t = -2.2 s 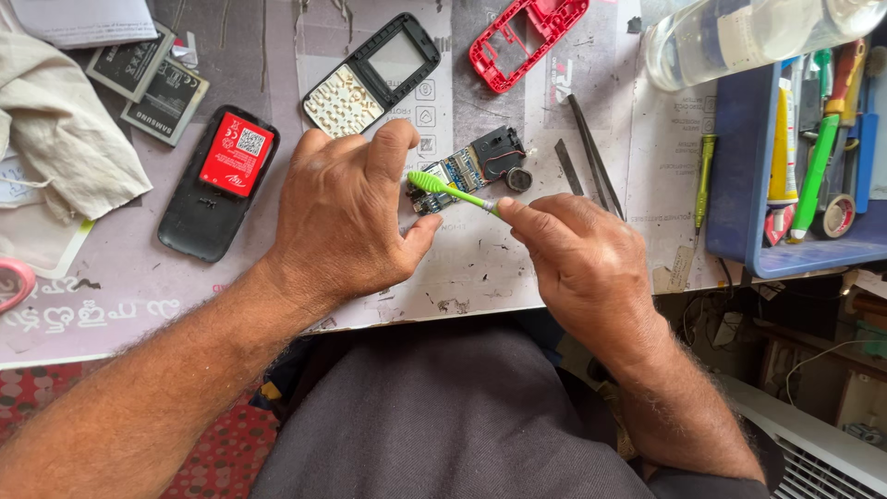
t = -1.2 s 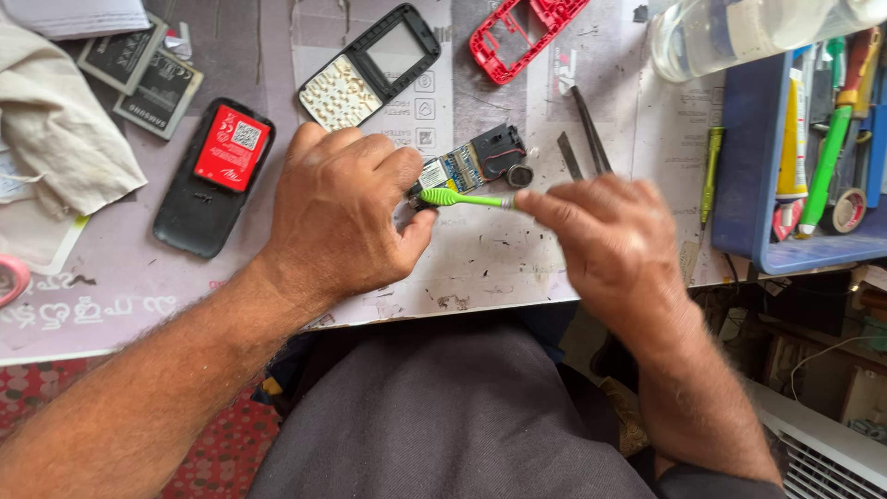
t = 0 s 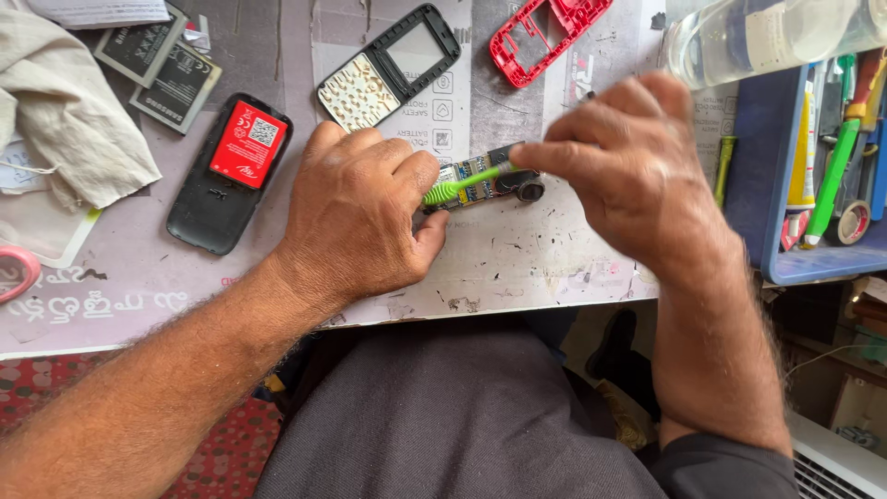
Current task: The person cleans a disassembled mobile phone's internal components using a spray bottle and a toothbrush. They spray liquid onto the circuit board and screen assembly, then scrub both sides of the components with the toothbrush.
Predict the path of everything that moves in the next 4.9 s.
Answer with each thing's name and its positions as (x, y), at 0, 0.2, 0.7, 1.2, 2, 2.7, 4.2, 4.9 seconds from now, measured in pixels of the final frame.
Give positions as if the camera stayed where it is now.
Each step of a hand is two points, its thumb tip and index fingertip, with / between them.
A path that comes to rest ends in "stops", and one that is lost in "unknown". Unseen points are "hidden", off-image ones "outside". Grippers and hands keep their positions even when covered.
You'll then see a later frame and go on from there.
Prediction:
green toothbrush: (485, 175) (493, 201) (515, 177) (507, 209) (496, 160) (502, 130) (505, 121) (514, 132)
phone circuit board with speaker: (475, 180) (479, 177) (479, 171) (494, 212) (484, 176) (478, 171) (469, 165) (470, 162)
left hand: (442, 215)/(419, 194) (441, 213)/(420, 194) (435, 217)/(409, 198) (452, 245)/(436, 222) (441, 218)/(422, 190) (438, 208)/(415, 182) (430, 199)/(406, 179) (427, 196)/(403, 179)
right hand: (551, 148)/(521, 156) (556, 202)/(532, 196) (570, 190)/(552, 187) (578, 187)/(546, 192) (568, 117)/(534, 124) (567, 103)/(526, 102) (574, 78)/(543, 86) (566, 89)/(530, 100)

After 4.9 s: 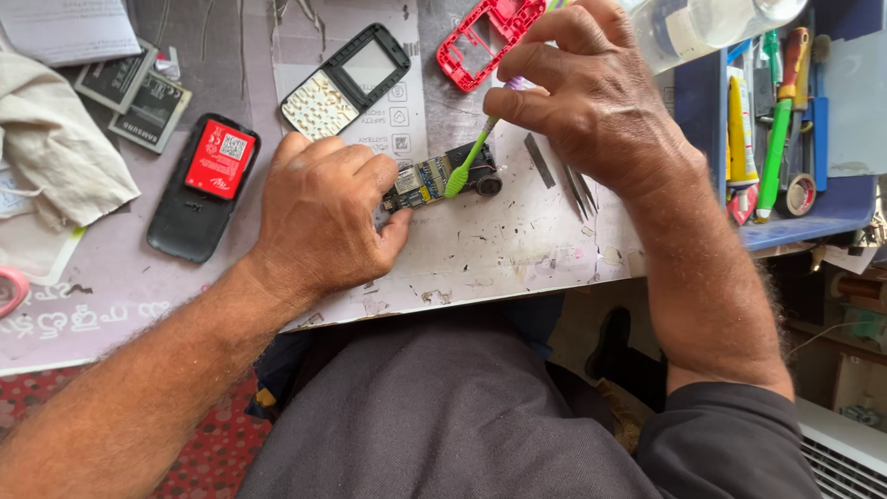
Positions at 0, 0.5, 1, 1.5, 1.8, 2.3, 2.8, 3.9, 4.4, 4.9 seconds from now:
green toothbrush: (477, 147) (472, 142) (472, 126) (459, 135) (468, 126) (450, 160) (461, 145) (461, 158) (441, 162) (438, 178)
right hand: (519, 104)/(488, 118) (513, 98)/(484, 107) (513, 82)/(492, 95) (503, 86)/(483, 102) (505, 94)/(490, 106) (512, 111)/(480, 125) (513, 104)/(482, 120) (510, 121)/(489, 143) (499, 119)/(470, 145) (517, 146)/(466, 162)

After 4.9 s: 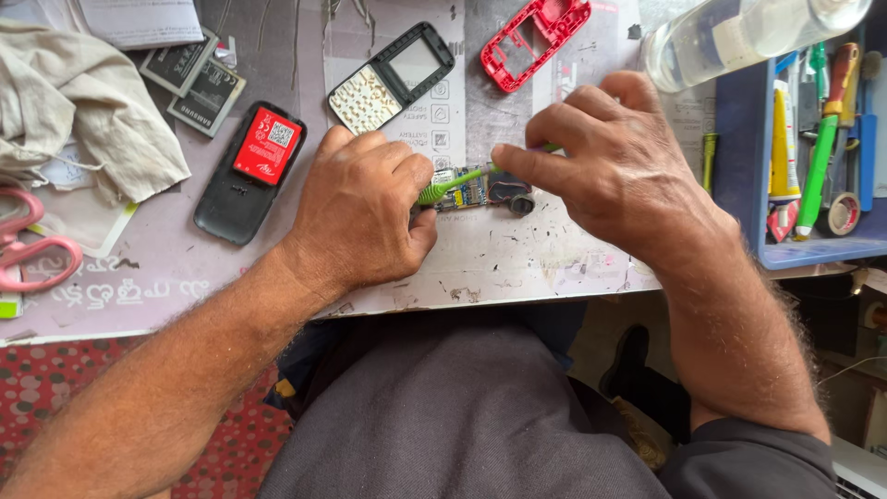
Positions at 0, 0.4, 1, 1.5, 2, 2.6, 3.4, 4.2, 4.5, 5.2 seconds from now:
green toothbrush: (471, 176) (487, 209) (493, 199) (486, 187) (473, 177) (488, 170) (505, 186) (508, 165) (493, 177) (506, 174)
left hand: (428, 214)/(415, 191) (412, 216)/(412, 190) (417, 214)/(412, 190) (416, 212)/(415, 184) (428, 214)/(415, 168) (424, 214)/(417, 168) (421, 211)/(411, 183) stops
right hand: (552, 150)/(500, 162) (567, 214)/(523, 201) (558, 201)/(527, 192) (544, 188)/(518, 181) (531, 185)/(510, 166) (534, 187)/(519, 165) (560, 171)/(543, 169) (559, 148)/(530, 157) (542, 154)/(519, 157) (560, 147)/(534, 158)

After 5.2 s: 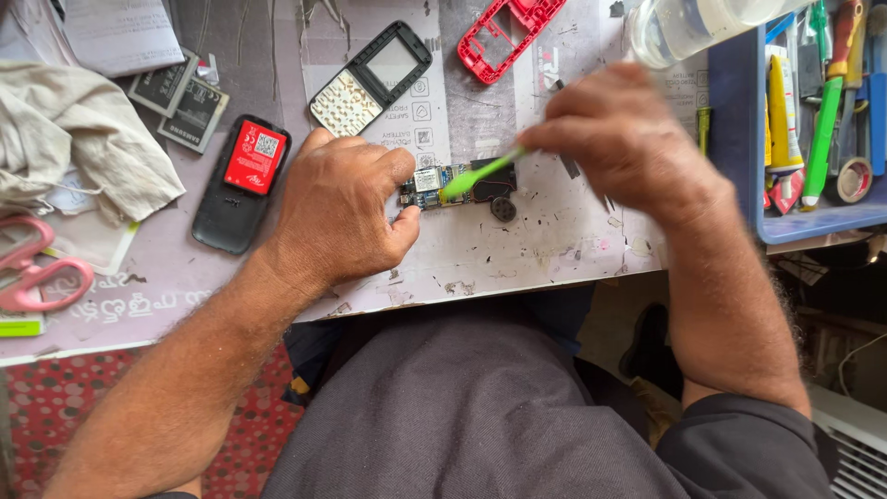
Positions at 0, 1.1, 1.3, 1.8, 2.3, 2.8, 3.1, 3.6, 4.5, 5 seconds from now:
green toothbrush: (492, 166) (495, 138) (490, 137) (501, 152) (501, 165) (500, 156) (497, 175) (501, 149) (474, 157) (465, 177)
right hand: (543, 136)/(518, 148) (540, 122)/(518, 125) (544, 119)/(517, 125) (561, 123)/(530, 126) (571, 123)/(532, 135) (551, 118)/(517, 136) (548, 130)/(515, 137) (561, 100)/(533, 120) (527, 115)/(498, 125) (518, 129)/(493, 144)

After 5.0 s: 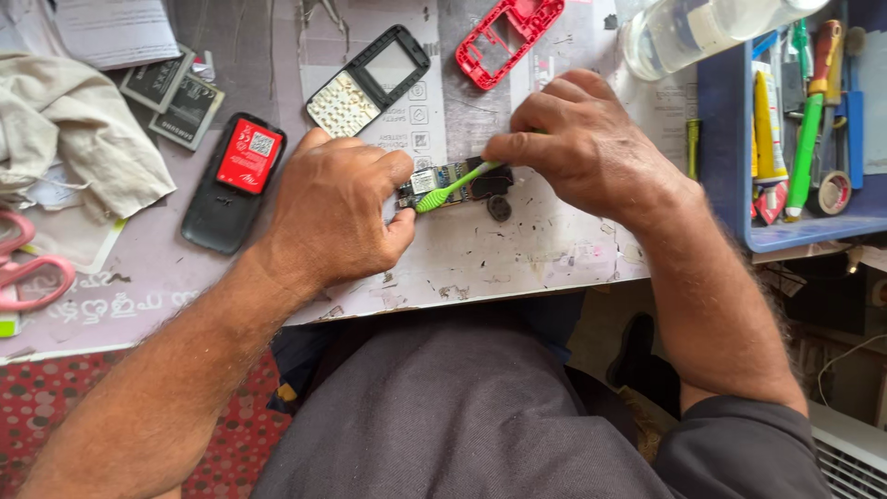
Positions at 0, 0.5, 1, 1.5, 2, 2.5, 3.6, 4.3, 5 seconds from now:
green toothbrush: (466, 177) (466, 172) (449, 157) (442, 171) (436, 184) (454, 177) (463, 141) (487, 144) (463, 168)
left hand: (408, 213)/(397, 188) (409, 213)/(397, 185) (410, 219)/(397, 193) (409, 217)/(396, 198) (411, 217)/(396, 198) (420, 215)/(403, 191) (418, 215)/(401, 171) (419, 214)/(397, 188) (416, 215)/(394, 192)
right hand: (520, 130)/(494, 145) (518, 129)/(491, 142) (502, 123)/(473, 138) (497, 128)/(463, 148) (490, 138)/(462, 150) (511, 138)/(481, 151) (522, 127)/(493, 129) (540, 132)/(512, 137) (534, 149)/(496, 146)

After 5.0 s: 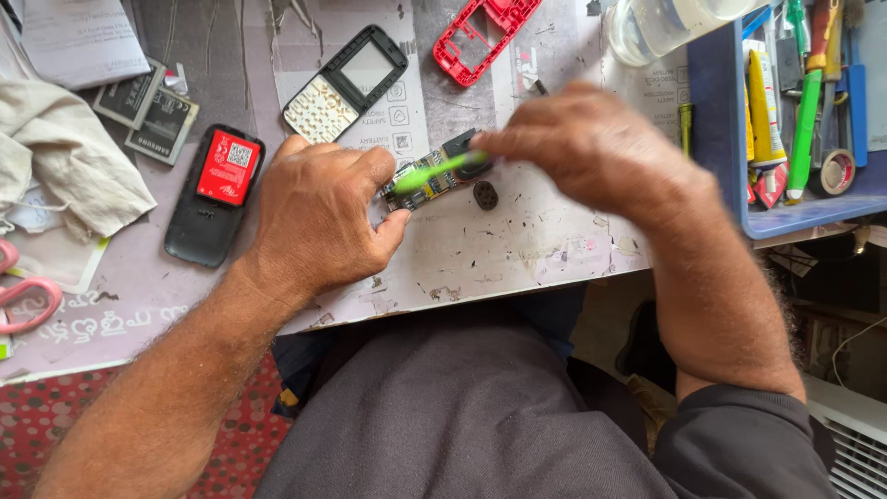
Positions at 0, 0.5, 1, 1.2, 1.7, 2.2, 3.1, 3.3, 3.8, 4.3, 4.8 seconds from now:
green toothbrush: (450, 165) (451, 163) (446, 178) (448, 178) (453, 200) (471, 188) (483, 169) (482, 155) (486, 176) (473, 179) (501, 160)
left hand: (405, 216)/(381, 193) (403, 216)/(383, 191) (398, 218)/(385, 194) (392, 217)/(384, 194) (372, 215)/(378, 197) (402, 211)/(387, 191) (402, 215)/(382, 194) (407, 215)/(386, 191) (401, 215)/(387, 189) stops
right hand: (521, 142)/(482, 141) (518, 145)/(480, 148) (514, 162)/(474, 167) (520, 161)/(476, 165) (530, 178)/(487, 184) (539, 167)/(511, 171) (536, 169)/(518, 172) (525, 159)/(514, 159) (538, 177)/(537, 168) (526, 176)/(516, 178) (548, 172)/(540, 164)

